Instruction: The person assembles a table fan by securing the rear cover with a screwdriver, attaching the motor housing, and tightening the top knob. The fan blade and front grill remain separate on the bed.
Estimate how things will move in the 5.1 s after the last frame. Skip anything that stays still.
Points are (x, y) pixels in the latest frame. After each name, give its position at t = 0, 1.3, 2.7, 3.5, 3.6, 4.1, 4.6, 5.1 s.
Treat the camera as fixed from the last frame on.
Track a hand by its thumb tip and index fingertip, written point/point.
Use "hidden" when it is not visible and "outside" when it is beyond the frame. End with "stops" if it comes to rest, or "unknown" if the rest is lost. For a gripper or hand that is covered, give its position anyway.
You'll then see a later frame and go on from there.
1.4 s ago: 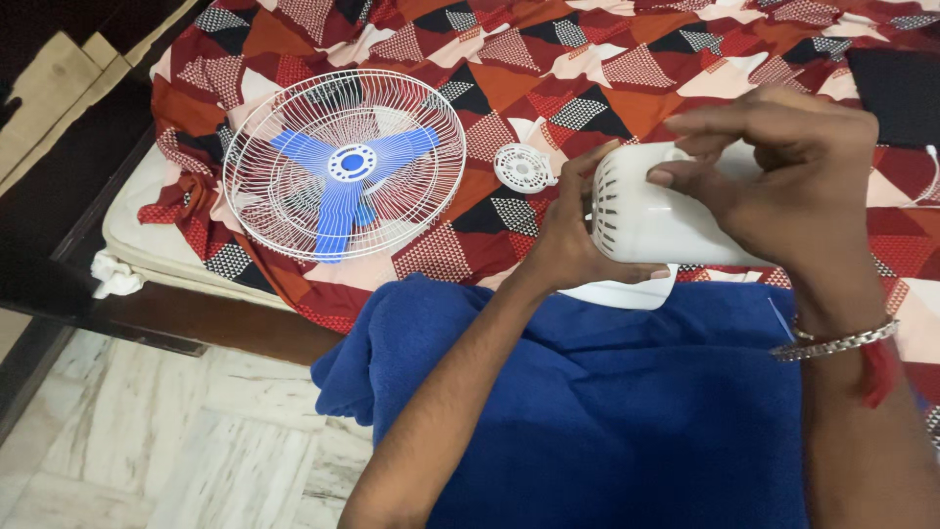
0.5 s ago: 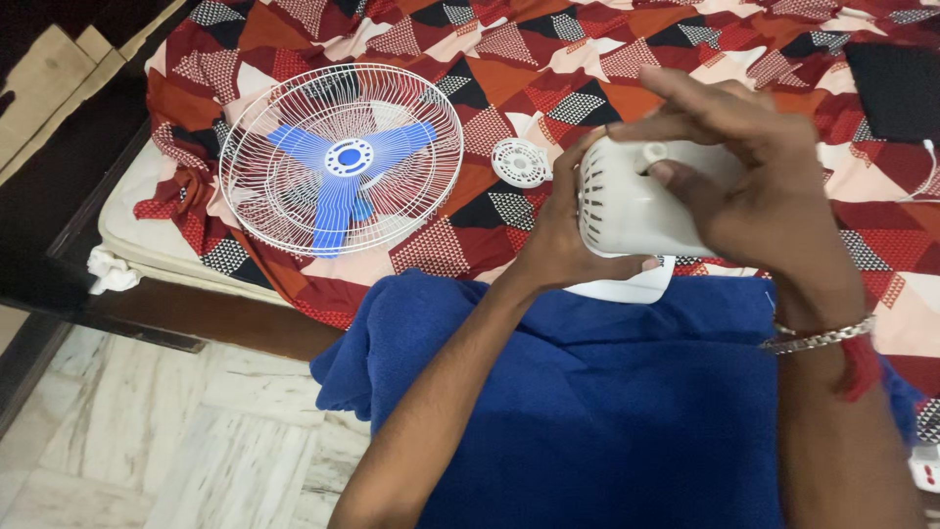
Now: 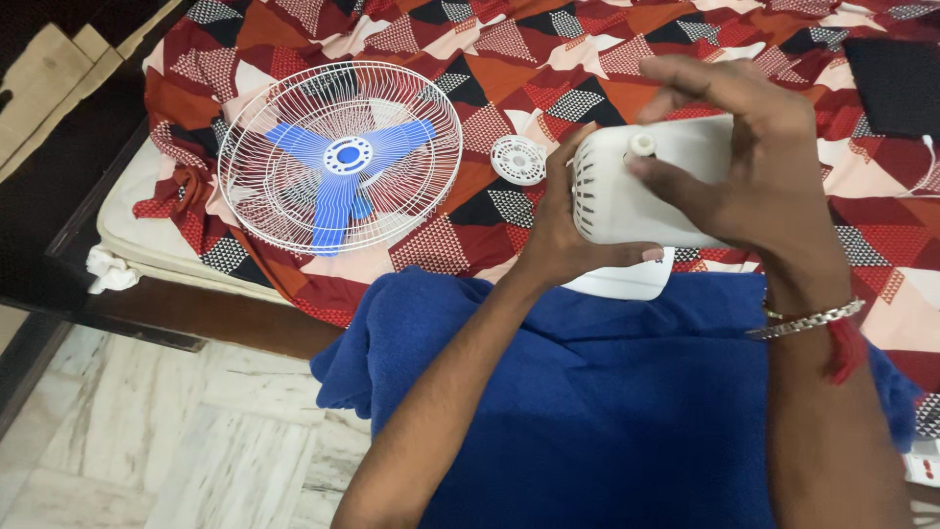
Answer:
right hand: (634, 164)/(652, 71) (629, 152)/(635, 78) (648, 158)/(616, 85) (618, 173)/(625, 102) (631, 172)/(621, 110) (629, 166)/(634, 109) (638, 171)/(625, 113) (636, 172)/(631, 129)

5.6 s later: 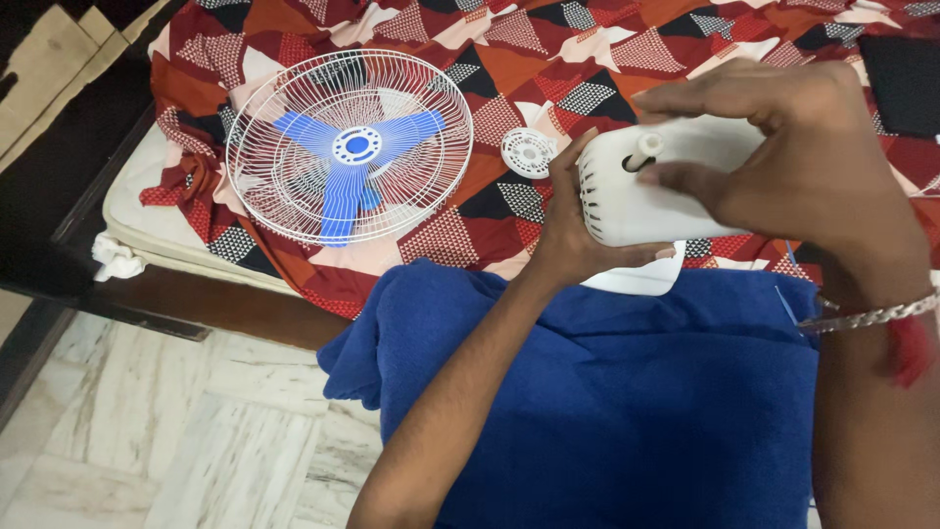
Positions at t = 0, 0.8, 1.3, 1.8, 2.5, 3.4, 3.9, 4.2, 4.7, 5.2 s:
white table fan body with motor housing: (664, 182) (659, 187) (662, 183) (660, 185) (651, 183) (659, 177) (660, 177) (676, 166) (681, 151) (671, 149)
small white fan knob: (649, 143) (641, 152) (643, 138) hidden hidden (653, 119) (643, 122) (654, 102) stops
left hand: (666, 258)/(587, 132) (668, 253)/(582, 133) (666, 254)/(585, 135) (666, 257)/(584, 132) (663, 251)/(577, 130) (659, 246)/(576, 126) (661, 246)/(577, 128) (657, 240)/(576, 121) (658, 240)/(569, 109) (656, 210)/(567, 101)
right hand: (652, 178)/(652, 111) (645, 163)/(629, 140) (648, 129)/(669, 109) (639, 150)/(653, 130) (647, 162)/(610, 133) (642, 131)/(663, 112) (636, 136)/(651, 108) (747, 135)/(776, 84) (706, 215)/(765, 156) (740, 190)/(827, 108)

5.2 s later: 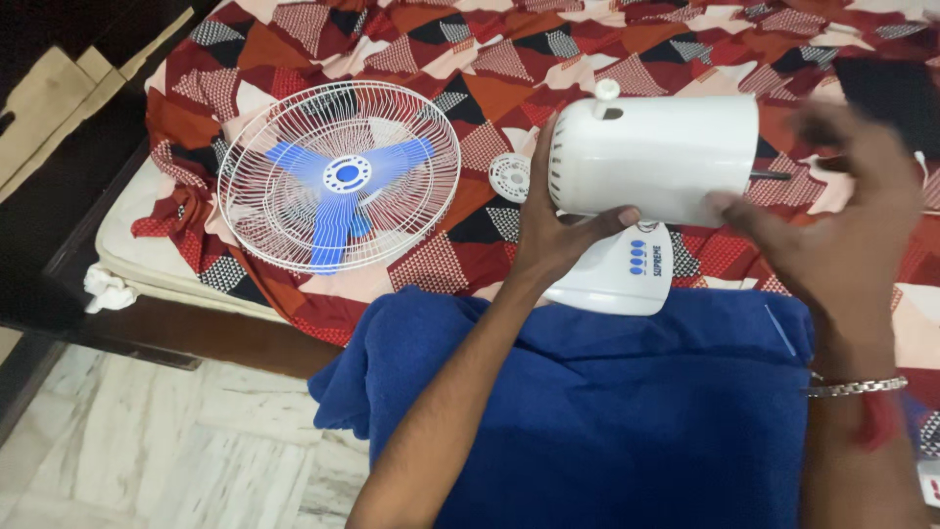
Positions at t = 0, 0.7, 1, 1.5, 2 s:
white table fan body with motor housing: (654, 162) (641, 167) (636, 167) (632, 153) (633, 138)
small white fan knob: (607, 91) (607, 105) (602, 106) (589, 89) (582, 79)
left hand: (640, 221)/(554, 116) (638, 224)/(561, 122) (633, 216)/(559, 124) (630, 204)/(555, 122) (631, 220)/(538, 123)
right hand: (718, 202)/(796, 123) (610, 151)/(624, 107) (620, 162)/(613, 112) (615, 161)/(600, 80) (787, 145)/(805, 115)

